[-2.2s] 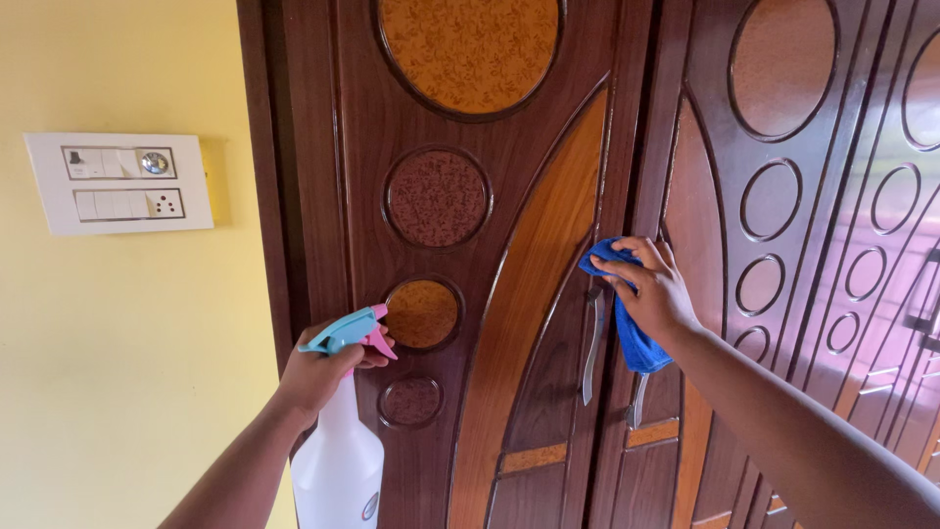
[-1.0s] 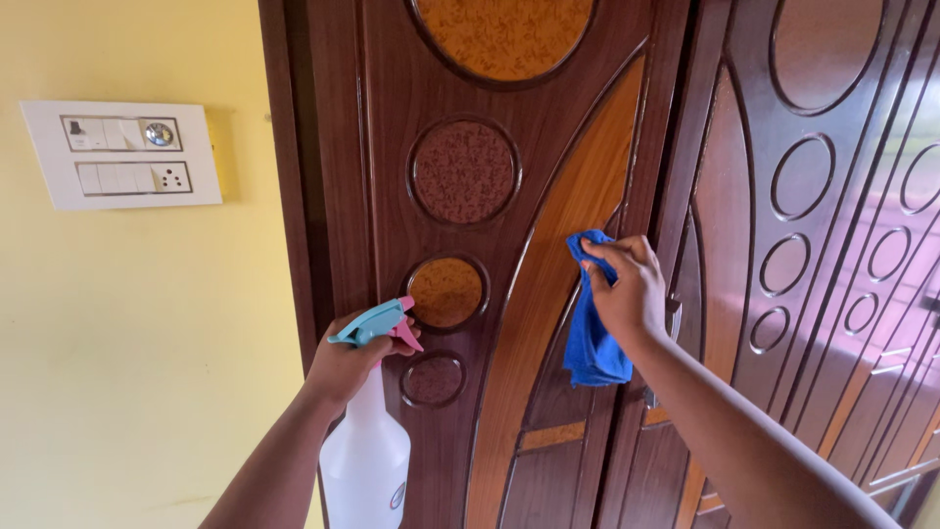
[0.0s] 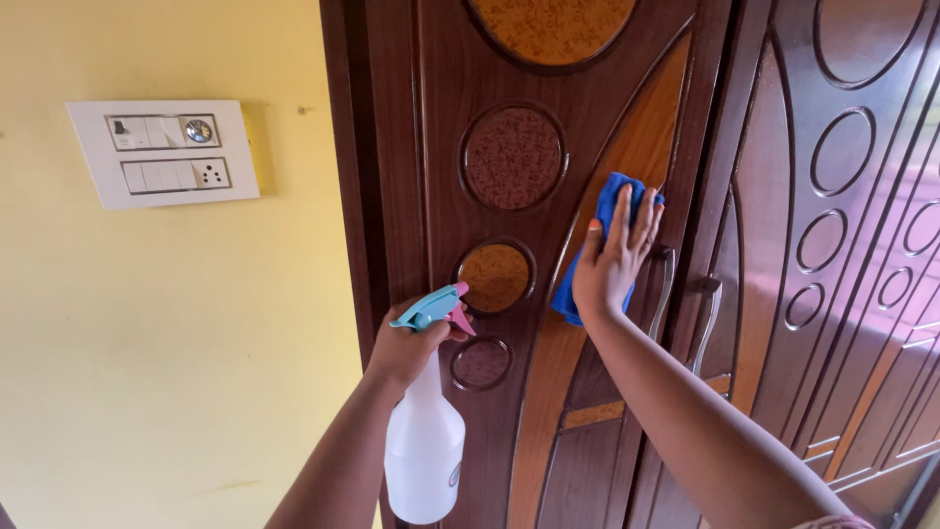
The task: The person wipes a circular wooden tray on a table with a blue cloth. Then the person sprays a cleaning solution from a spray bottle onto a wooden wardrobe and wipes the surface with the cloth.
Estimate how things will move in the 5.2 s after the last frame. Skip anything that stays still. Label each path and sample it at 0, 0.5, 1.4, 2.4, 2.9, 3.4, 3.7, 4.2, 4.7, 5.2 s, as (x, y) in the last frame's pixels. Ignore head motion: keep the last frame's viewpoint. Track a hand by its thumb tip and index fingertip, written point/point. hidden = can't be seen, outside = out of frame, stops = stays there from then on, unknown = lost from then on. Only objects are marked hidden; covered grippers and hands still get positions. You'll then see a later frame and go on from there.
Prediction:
white spray bottle with teal and pink trigger: (425, 411) (421, 417) (424, 414) (416, 415) (408, 421) (408, 416) (402, 411) (403, 427) (404, 446) (410, 448)
blue cloth: (602, 247) (582, 280) (593, 242) (560, 226) (503, 277) (495, 228) (446, 212) (421, 245) (461, 263) (423, 267)
left hand: (443, 328)/(459, 301) (440, 332)/(456, 300) (438, 330)/(453, 296) (429, 319)/(420, 300) (431, 328)/(444, 300) (429, 325)/(440, 291) (425, 325)/(438, 294) (430, 344)/(446, 319) (424, 359)/(435, 328) (426, 361)/(439, 336)
right hand: (596, 219)/(626, 187) (569, 277)/(570, 243) (571, 234)/(563, 202) (529, 218)/(522, 178) (465, 296)/(433, 266) (457, 226)/(429, 194) (398, 219)/(371, 177) (369, 282)/(334, 244) (426, 282)/(400, 275) (384, 274)/(358, 270)

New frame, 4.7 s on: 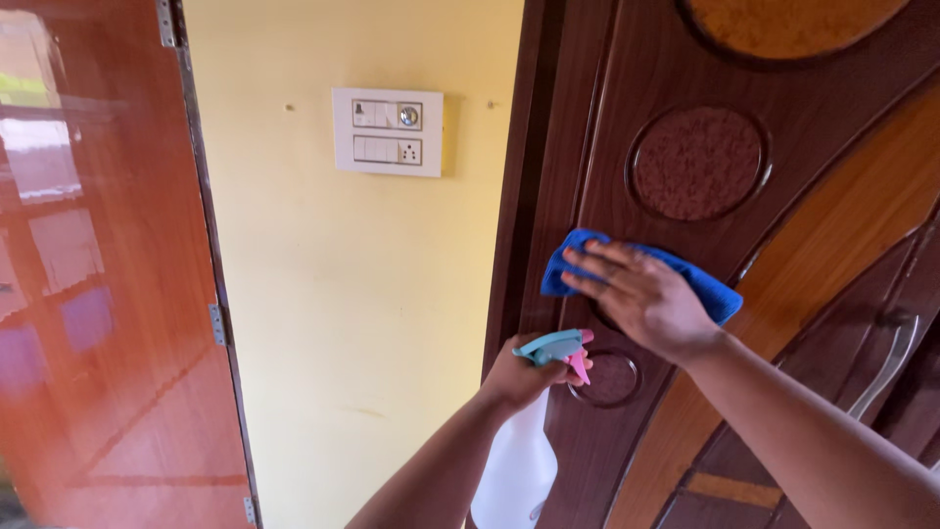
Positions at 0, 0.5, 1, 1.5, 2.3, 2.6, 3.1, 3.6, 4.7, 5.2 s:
blue cloth: (637, 276) (593, 269) (669, 315) (659, 324) (666, 351) (719, 365) (715, 387) (767, 355) (841, 381) (814, 482)
right hand: (591, 285)/(567, 270) (551, 266)/(527, 254) (625, 309)/(597, 295) (620, 316)/(599, 296) (643, 335)/(629, 311) (709, 334)/(713, 313) (706, 361)/(708, 342) (767, 321)/(776, 301) (841, 362)/(856, 329) (824, 451)/(826, 418)

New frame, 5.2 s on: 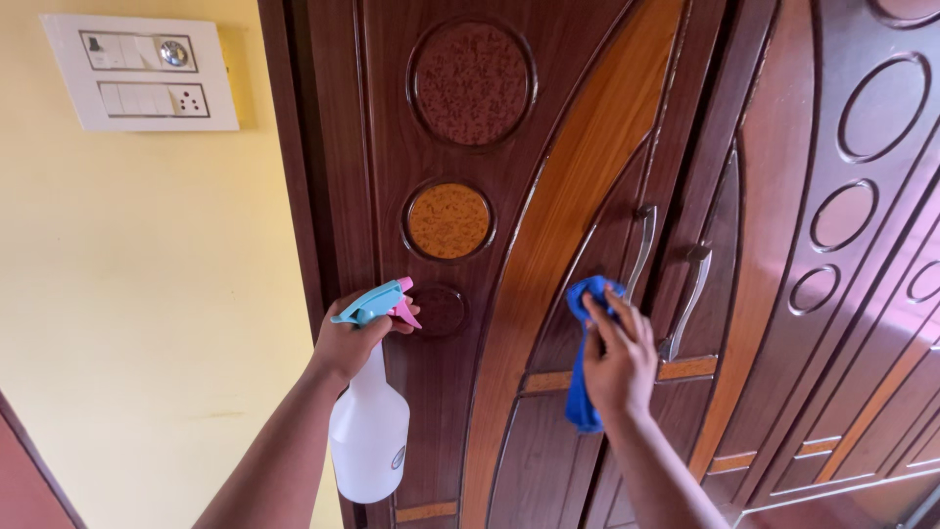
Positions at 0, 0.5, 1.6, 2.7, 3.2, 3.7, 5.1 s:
white spray bottle with teal and pink trigger: (369, 400) (370, 400) (373, 402) (368, 404) (367, 400) (363, 408) (308, 351)
blue cloth: (589, 347) (641, 281) (686, 244) (655, 340) (650, 328) (577, 300) (550, 351)
left hand: (384, 320)/(405, 288) (387, 321)/(405, 294) (389, 323)/(408, 293) (386, 323)/(405, 292) (384, 323)/(401, 299) (385, 323)/(402, 298) (322, 230)/(349, 203)
right hand: (594, 321)/(590, 296) (645, 260)/(648, 232) (685, 210)/(678, 182) (657, 307)/(646, 286) (650, 287)/(650, 258) (559, 298)/(581, 254) (545, 353)/(546, 317)

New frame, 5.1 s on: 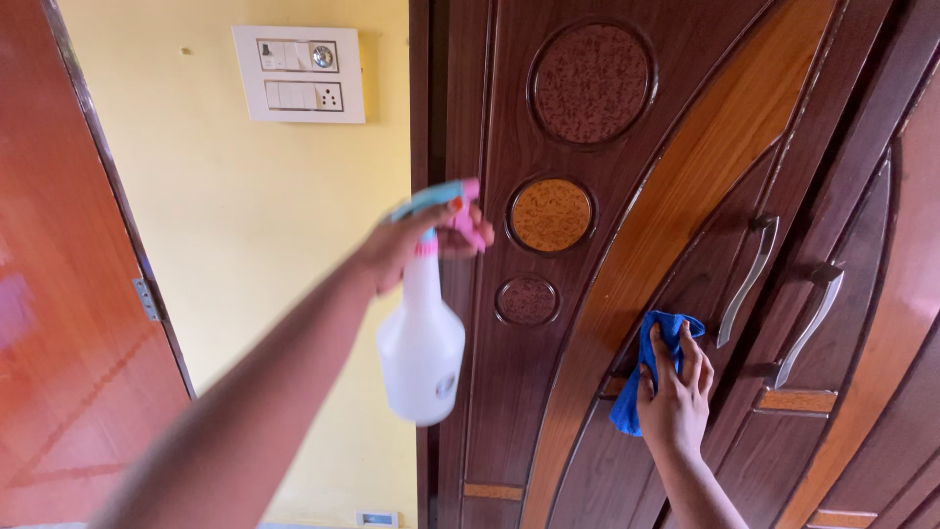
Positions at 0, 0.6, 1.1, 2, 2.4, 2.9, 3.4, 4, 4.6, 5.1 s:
white spray bottle with teal and pink trigger: (421, 316) (444, 165) (447, 171) (444, 171) (448, 167) (448, 165) (449, 170) (449, 174) (446, 179) (446, 182)
blue cloth: (652, 367) (646, 354) (643, 343) (504, 309) (561, 318) (578, 361) (663, 263) (606, 355) (677, 303) (645, 366)
left hand: (455, 202)/(475, 186) (487, 54)/(526, 35) (495, 67)/(529, 50) (490, 71)/(524, 47) (489, 62)/(526, 36) (485, 59)/(520, 36) (488, 60)/(523, 34) (485, 62)/(520, 38) (483, 66)/(519, 41) (487, 65)/(510, 55)
right hand: (646, 370)/(653, 330) (636, 355)/(647, 319) (621, 337)/(648, 308) (456, 317)/(443, 288) (541, 319)/(526, 287) (561, 364)/(552, 328) (653, 261)/(661, 218) (600, 351)/(617, 320) (668, 292)/(702, 263) (633, 359)/(661, 337)

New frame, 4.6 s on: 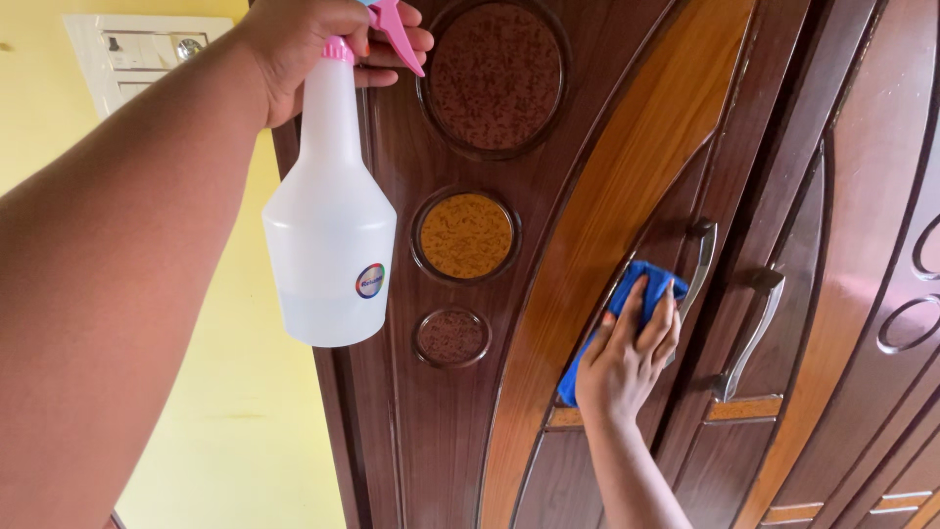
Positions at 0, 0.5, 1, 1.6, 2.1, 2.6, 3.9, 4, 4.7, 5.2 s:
white spray bottle with teal and pink trigger: (331, 191) (332, 195) (332, 197) (325, 198) (320, 199) (322, 205) (354, 233) (355, 262) (348, 310) (351, 305)
blue cloth: (623, 326) (596, 402) (496, 375) (388, 415) (492, 390) (383, 428) (519, 429) (515, 424) (510, 420) (552, 403)
left hand: (362, 48)/(408, 22) (368, 48)/(396, 38) (376, 24)/(348, 53) (363, 24)/(344, 56) (360, 22)/(341, 54) (362, 22)/(342, 62) (390, 100)/(429, 78) (388, 130)/(433, 92) (392, 201)/(431, 174) (388, 195)/(420, 164)
right hand: (612, 314)/(644, 279) (582, 395)/(610, 367) (464, 370)/(471, 331) (356, 429)/(320, 394) (476, 389)/(467, 352) (353, 442)/(315, 409) (506, 443)/(504, 382) (506, 442)/(498, 382) (504, 432)/(497, 389) (547, 403)/(538, 365)

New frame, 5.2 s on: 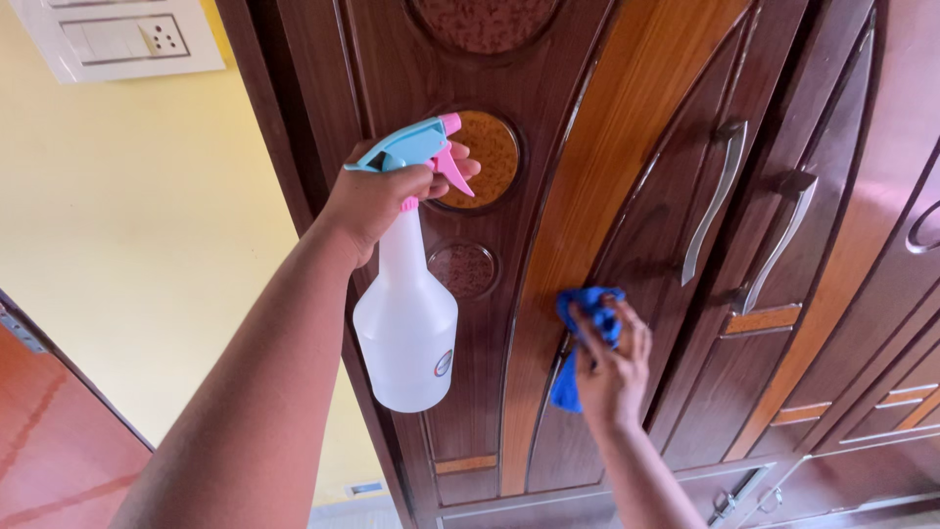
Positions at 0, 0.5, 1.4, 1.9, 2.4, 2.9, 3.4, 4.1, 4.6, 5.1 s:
blue cloth: (585, 341) (600, 349) (670, 329) (612, 367) (662, 358) (587, 374) (589, 398) (659, 362) (644, 391) (593, 404)
left hand: (425, 175)/(451, 133) (426, 172)/(456, 142) (419, 178)/(449, 136) (415, 184)/(447, 133) (417, 181)/(448, 145) (418, 180)/(450, 152) (414, 185)/(445, 141) (416, 182)/(450, 154) stops
right hand: (578, 340)/(570, 309) (591, 344)/(612, 309) (673, 328)/(689, 279) (619, 360)/(649, 317) (661, 377)/(655, 328) (577, 391)/(567, 337) (579, 408)/(562, 359) (662, 379)/(656, 325) (645, 399)/(643, 351) (594, 409)/(590, 356)

